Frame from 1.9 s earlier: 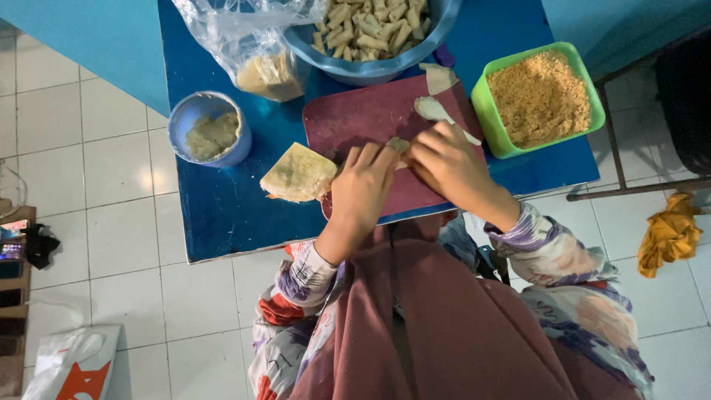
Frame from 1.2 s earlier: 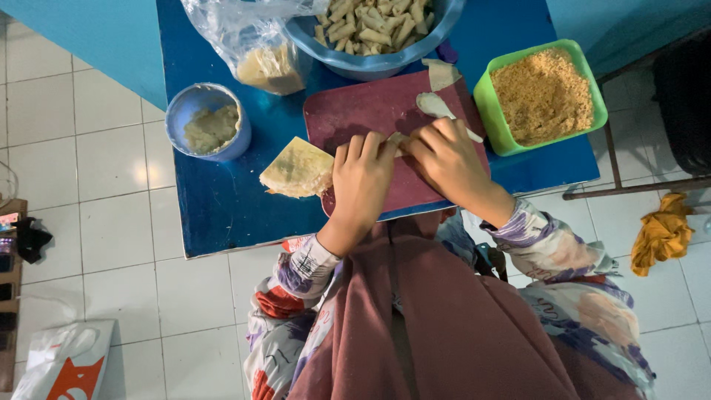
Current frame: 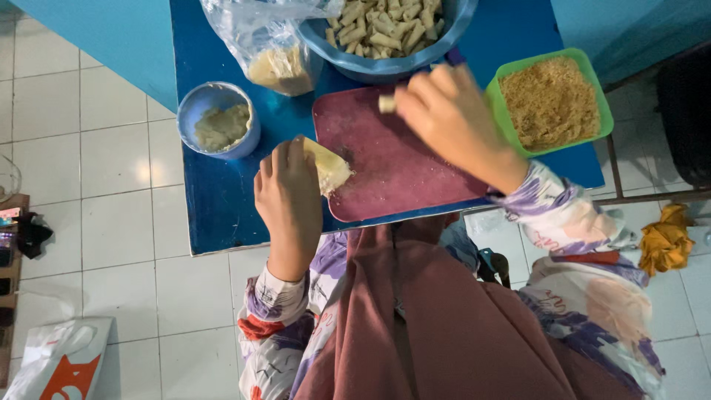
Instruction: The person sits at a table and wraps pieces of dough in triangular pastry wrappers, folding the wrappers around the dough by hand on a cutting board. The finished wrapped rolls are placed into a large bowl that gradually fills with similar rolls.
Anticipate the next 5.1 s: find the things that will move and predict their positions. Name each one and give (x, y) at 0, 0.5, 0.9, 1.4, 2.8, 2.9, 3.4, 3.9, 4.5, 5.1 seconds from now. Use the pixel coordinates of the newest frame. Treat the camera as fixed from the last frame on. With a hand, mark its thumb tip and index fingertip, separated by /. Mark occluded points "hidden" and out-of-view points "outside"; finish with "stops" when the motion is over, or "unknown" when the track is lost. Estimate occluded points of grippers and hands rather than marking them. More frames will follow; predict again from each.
white plastic spoon: (451, 117) (451, 117) (451, 117) (451, 117) (448, 115) (445, 115) (441, 131) (443, 128) (433, 124) (433, 124)
triangular pastry wrapper: hidden hidden hidden (320, 165) (413, 149) (386, 133) (400, 161) (406, 161) stops
left hand: (310, 157)/(301, 137) (337, 172)/(324, 161) (323, 162)/(319, 161) (327, 166)/(320, 160) (407, 144)/(397, 149) (388, 136)/(377, 139) (409, 195)/(415, 171) (380, 169)/(382, 152) (384, 167)/(375, 161) (387, 168)/(384, 158)
right hand: (405, 108)/(402, 89) (366, 169)/(353, 156) (361, 176)/(341, 164) (358, 173)/(339, 159) (453, 124)/(455, 102) (450, 123)/(453, 102) (447, 144)/(419, 128) (434, 140)/(434, 125) (474, 122)/(477, 119) (518, 105)/(520, 109)

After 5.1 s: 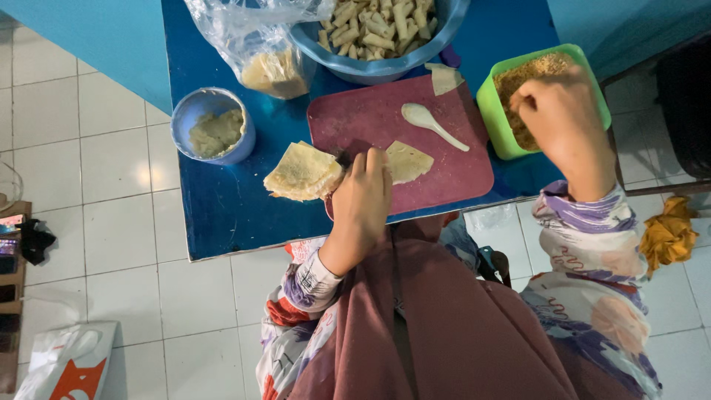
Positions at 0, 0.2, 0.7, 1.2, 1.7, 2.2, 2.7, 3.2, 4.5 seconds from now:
triangular pastry wrapper: (405, 163) (405, 163) (395, 159) (399, 164) (406, 163) (401, 164) (398, 158) (399, 157) (396, 142)
left hand: (385, 168)/(381, 157) (384, 173)/(377, 158) (397, 181)/(380, 152) (389, 167)/(378, 155) (398, 170)/(393, 160) (400, 186)/(393, 171) (394, 167)/(388, 161) (388, 172)/(396, 157) (386, 165)/(387, 138)
right hand: (516, 102)/(517, 105) (504, 94)/(510, 103) (400, 174)/(393, 163) (412, 165)/(412, 155) (423, 161)/(430, 150) (419, 176)/(410, 166) (407, 170)/(408, 162) (412, 169)/(410, 159) (413, 155)/(403, 139)

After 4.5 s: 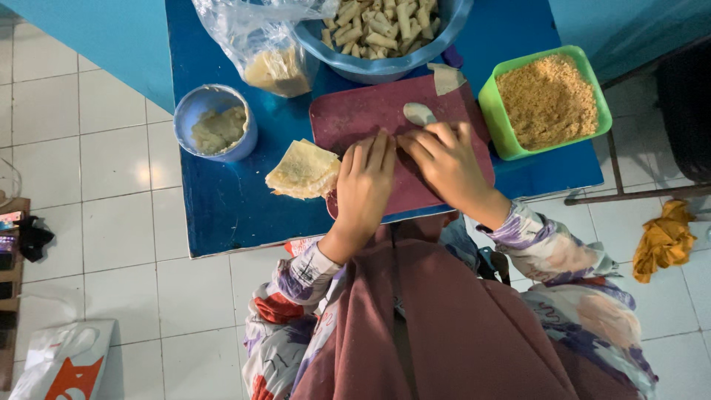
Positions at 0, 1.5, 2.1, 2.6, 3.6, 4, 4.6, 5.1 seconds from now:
left hand: (386, 165)/(388, 138) (372, 136)/(371, 128) (403, 181)/(397, 161) (402, 182)/(399, 164) (402, 182)/(400, 163) (403, 182)/(401, 163) (380, 175)/(380, 159) (374, 161)/(368, 167)
right hand: (413, 155)/(404, 140) (425, 139)/(420, 122) (446, 139)/(424, 126) (422, 143)/(417, 135) (424, 139)/(410, 127) (432, 139)/(419, 126) (474, 113)/(477, 109) (517, 102)/(522, 105)

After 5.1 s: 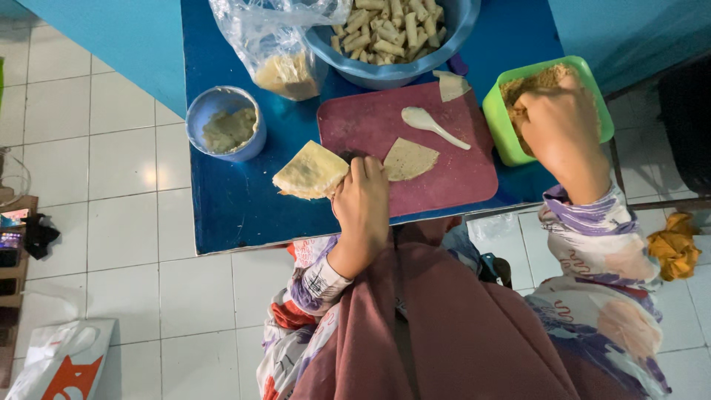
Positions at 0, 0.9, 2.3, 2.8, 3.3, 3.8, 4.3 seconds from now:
triangular pastry wrapper: (409, 160) (392, 160) (401, 162) stops
left hand: (378, 166)/(372, 171) (399, 175)/(373, 154) (394, 165)/(382, 151) (400, 170)/(395, 162) (404, 171)/(394, 164) (391, 183)/(396, 169) (396, 170)/(394, 165)
right hand: (521, 111)/(525, 114) (402, 161)/(402, 153) (411, 164)/(414, 155) (427, 159)/(432, 151) (421, 168)/(418, 157) (410, 192)/(415, 166) (410, 187)/(413, 168)

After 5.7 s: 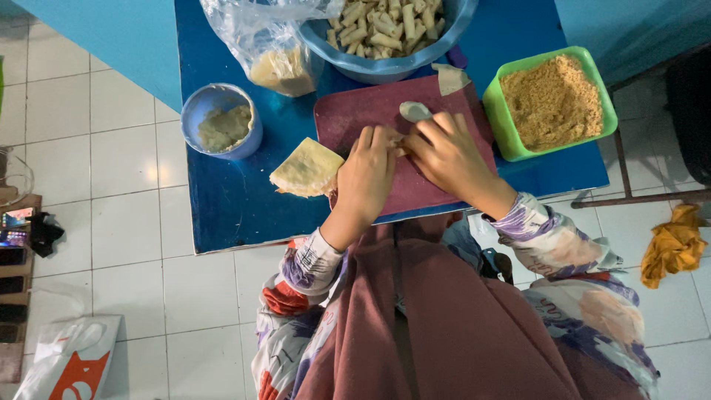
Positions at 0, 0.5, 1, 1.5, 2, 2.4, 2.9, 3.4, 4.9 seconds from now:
triangular pastry wrapper: (399, 146) (402, 140) (399, 130) (385, 79) hidden hidden hidden hidden hidden
triangular pastry wrapper: hidden hidden hidden hidden (324, 162) (252, 130) (409, 148) (398, 160) (400, 163)
left hand: (395, 148)/(394, 139) (389, 161)/(393, 137) (385, 160)/(389, 128) (345, 171)/(329, 155) (322, 163)/(322, 159) (231, 126)/(227, 121) (406, 143)/(400, 150) (414, 188)/(418, 168) (384, 175)/(377, 185)
right hand: (409, 155)/(408, 145) (414, 153)/(408, 138) (413, 149)/(404, 132) (401, 90)/(395, 68) (360, 170)/(343, 160) (362, 176)/(337, 165) (441, 126)/(444, 108) (448, 139)/(422, 128) (534, 121)/(537, 112)

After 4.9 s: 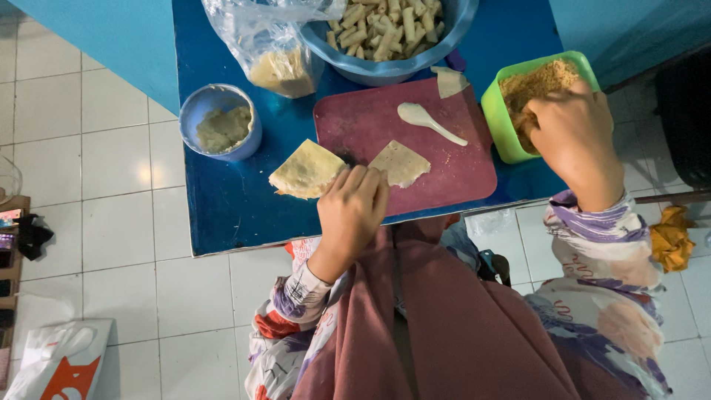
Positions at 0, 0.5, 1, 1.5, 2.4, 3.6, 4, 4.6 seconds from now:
triangular pastry wrapper: (399, 164) (399, 164) (388, 165) (392, 165) (397, 164) (393, 155) stops
left hand: (382, 176)/(375, 186) (369, 175)/(361, 172) (377, 176)/(364, 164) (381, 173)/(370, 155) (397, 173)/(386, 164) (383, 178)/(389, 163) (383, 171)/(388, 158) (378, 174)/(386, 139)
right hand: (530, 124)/(533, 115) (526, 99)/(528, 103) (391, 172)/(391, 162) (400, 172)/(401, 162) (412, 172)/(405, 162) (404, 176)/(399, 163) (403, 168)/(398, 154) (401, 165)/(398, 151)

